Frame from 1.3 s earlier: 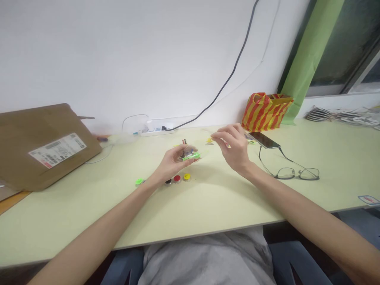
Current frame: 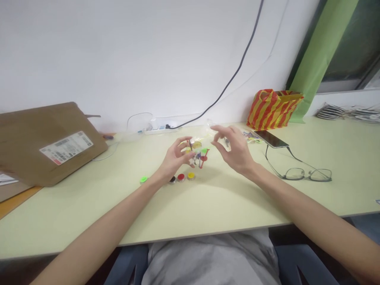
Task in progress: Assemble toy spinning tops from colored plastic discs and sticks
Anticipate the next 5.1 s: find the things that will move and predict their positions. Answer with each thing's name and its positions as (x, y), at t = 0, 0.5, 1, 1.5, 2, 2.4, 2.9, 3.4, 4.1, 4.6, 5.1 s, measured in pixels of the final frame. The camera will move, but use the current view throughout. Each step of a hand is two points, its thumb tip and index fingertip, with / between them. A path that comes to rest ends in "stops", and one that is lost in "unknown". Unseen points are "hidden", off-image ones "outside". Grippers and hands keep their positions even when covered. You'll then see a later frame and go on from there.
clear plastic bag of spinning tops: (200, 150) (211, 148) (192, 143) (199, 148) (207, 157) (209, 166) (209, 170) (206, 171) (207, 177) (204, 175) (207, 175)
yellow spinning top: (197, 145) (205, 145) (186, 144) (196, 145) (200, 157) (201, 166) (201, 167) (200, 167) (199, 172) (197, 172) (203, 171)
left hand: (196, 152)/(194, 139) (200, 157)/(197, 142) (204, 159)/(205, 147) (204, 162)/(205, 148) (196, 149)/(198, 144) (196, 149)/(201, 152) (194, 148)/(194, 148) (190, 150)/(195, 154) (202, 155)/(199, 149) (200, 154)/(200, 156) (203, 155)/(202, 160)
right hand: (216, 141)/(211, 130) (222, 137)/(214, 136) (216, 153)/(206, 134) (211, 139)/(209, 138) (211, 143)/(213, 147) (212, 143)/(212, 144) (214, 144)/(211, 144) (218, 143)/(215, 149) (204, 151)/(207, 153) (205, 153)/(205, 154) (204, 153)/(208, 158)

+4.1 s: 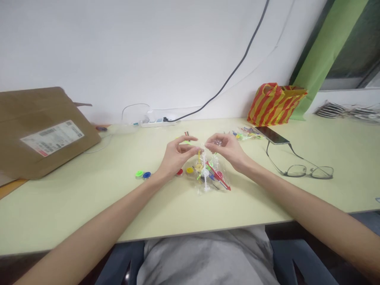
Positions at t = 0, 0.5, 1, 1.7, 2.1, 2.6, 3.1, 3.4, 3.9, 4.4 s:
clear plastic bag of spinning tops: (210, 172) (206, 170) (210, 170) (210, 164) (215, 135) (233, 129) (231, 131) (220, 134) stops
left hand: (203, 149)/(199, 142) (200, 148)/(200, 151) (204, 149)/(202, 154) (197, 143)/(195, 147) (189, 137)/(187, 134) (185, 144)/(188, 135) (184, 148)/(186, 134) (184, 149)/(186, 134) (178, 146)/(179, 132) (166, 146)/(172, 149)
right hand: (205, 144)/(207, 147) (205, 146)/(205, 148) (204, 147)/(208, 153) (205, 153)/(200, 146) (216, 139)/(217, 134) (236, 116)/(239, 114) (238, 115)/(236, 112) (242, 128)/(236, 126) (222, 128)/(223, 125) (184, 140)/(184, 140)

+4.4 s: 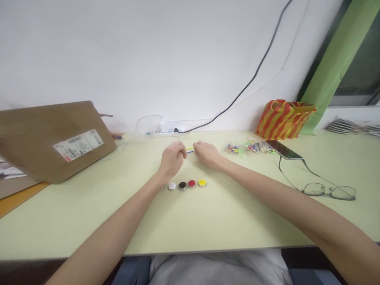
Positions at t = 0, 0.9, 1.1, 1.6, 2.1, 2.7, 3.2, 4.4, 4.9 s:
yellow plastic disc: (202, 183) (203, 174) (201, 169) (184, 156) (189, 157) (191, 158) (192, 159) (205, 165) (206, 164)
yellow plastic stick: (190, 150) (190, 150) (190, 150) (190, 150) (193, 147) (197, 144) (198, 143) (207, 158) (205, 166)
left hand: (181, 155)/(186, 159) (204, 178)/(204, 177) (200, 172)/(203, 173) (189, 158)/(186, 157) (193, 159)/(191, 159) (194, 161)/(194, 159) (195, 162)/(195, 160) (210, 168)/(209, 167) (213, 167)/(211, 167)
right hand: (196, 150)/(196, 150) (210, 154)/(206, 142) (209, 154)/(203, 144) (207, 154)/(199, 144) (201, 147)/(198, 149) (204, 143)/(199, 145) (205, 144)/(198, 143) (212, 160)/(215, 167) (210, 163)/(210, 167)

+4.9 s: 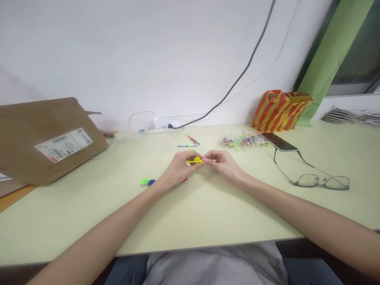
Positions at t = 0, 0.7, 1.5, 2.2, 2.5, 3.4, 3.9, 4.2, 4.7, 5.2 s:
yellow plastic disc: (198, 160) (198, 164) (212, 172) (216, 171) (217, 170) hidden hidden (200, 161) (202, 157) (204, 155)
yellow plastic stick: (196, 162) (208, 163) (208, 160) hidden hidden hidden hidden hidden (211, 157) hidden
left hand: (204, 163)/(204, 163) (202, 166)/(203, 168) (201, 163)/(201, 167) (212, 179)/(223, 178) (211, 177)/(217, 180) (210, 175)/(211, 175) (197, 169)/(203, 167) (200, 159)/(205, 146) (203, 158)/(204, 149) (206, 158)/(202, 156)
right hand: (201, 160)/(202, 163) (199, 164)/(203, 167) (213, 159)/(214, 160) (226, 170)/(225, 171) (222, 167)/(221, 169) (217, 165)/(218, 168) (217, 162)/(218, 163) (217, 158)/(214, 158) (208, 159)/(205, 160) (208, 157)/(207, 161)

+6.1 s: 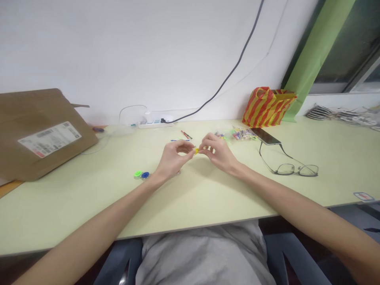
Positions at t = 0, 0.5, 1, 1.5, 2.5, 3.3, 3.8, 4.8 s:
yellow plastic disc: (197, 150) (196, 150) (197, 156) (200, 160) (206, 149) stops
yellow plastic stick: hidden (195, 154) (198, 154) (198, 160) (204, 149) stops
left hand: (198, 151)/(195, 150) (199, 151)/(196, 152) (200, 151)/(196, 148) (204, 154)/(201, 149) (188, 164)/(177, 165) (188, 164)/(185, 164) stops
right hand: (200, 150)/(200, 153) (199, 150)/(199, 153) (196, 152)/(206, 163) (196, 155)/(204, 168) (206, 146)/(209, 154) (205, 144)/(209, 153) (209, 142)/(218, 149) (183, 141)/(184, 142)

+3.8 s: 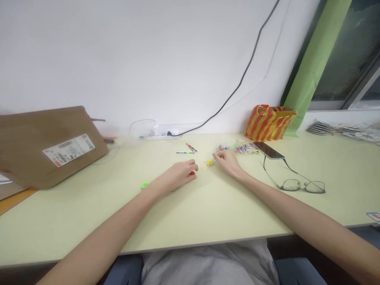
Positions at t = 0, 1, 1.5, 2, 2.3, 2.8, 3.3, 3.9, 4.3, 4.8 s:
red plastic disc: (192, 173) (193, 171) (194, 173) (182, 149) (179, 152) (193, 159) (196, 158) (193, 160) (196, 161) (205, 153)
red plastic stick: (192, 147) (187, 145) (188, 146) (189, 148) (190, 150) (191, 153) (198, 156) (194, 158) (197, 158) (203, 151)
left hand: (195, 175)/(196, 176) (194, 175)/(193, 176) (195, 176)/(195, 178) (184, 151)/(186, 149) (181, 154)/(182, 153) (201, 162)/(197, 159) (204, 161)/(199, 161) (202, 161)/(198, 164) (202, 160)/(202, 166) (196, 154)/(199, 154)
right hand: (214, 155)/(223, 162) (189, 153)/(189, 154) (194, 154)/(193, 154) (186, 151)/(187, 149) (187, 146)/(187, 146) (198, 155)/(197, 157) (203, 159)/(199, 160) (202, 160)/(199, 161) (202, 163)/(199, 161) (207, 154)/(205, 155)

